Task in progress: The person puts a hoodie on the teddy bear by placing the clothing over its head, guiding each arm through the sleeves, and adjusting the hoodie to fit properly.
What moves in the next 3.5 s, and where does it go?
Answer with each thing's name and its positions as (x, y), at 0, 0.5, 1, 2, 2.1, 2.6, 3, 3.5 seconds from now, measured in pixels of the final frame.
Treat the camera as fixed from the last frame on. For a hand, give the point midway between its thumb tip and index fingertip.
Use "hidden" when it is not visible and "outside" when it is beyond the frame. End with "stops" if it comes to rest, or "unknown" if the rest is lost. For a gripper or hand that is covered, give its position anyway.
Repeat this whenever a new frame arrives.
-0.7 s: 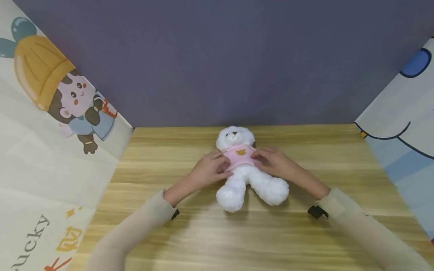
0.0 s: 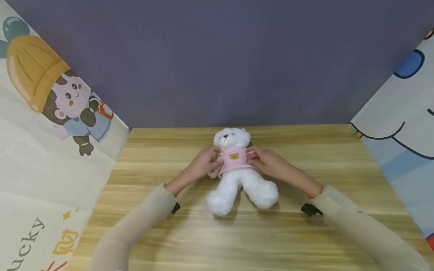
left hand: (224, 160) (221, 156) (221, 157) (225, 164) (225, 163) (228, 153) (226, 147) (231, 169)
right hand: (249, 161) (253, 155) (249, 150) (254, 157) (254, 156) (257, 152) (258, 146) (251, 166)

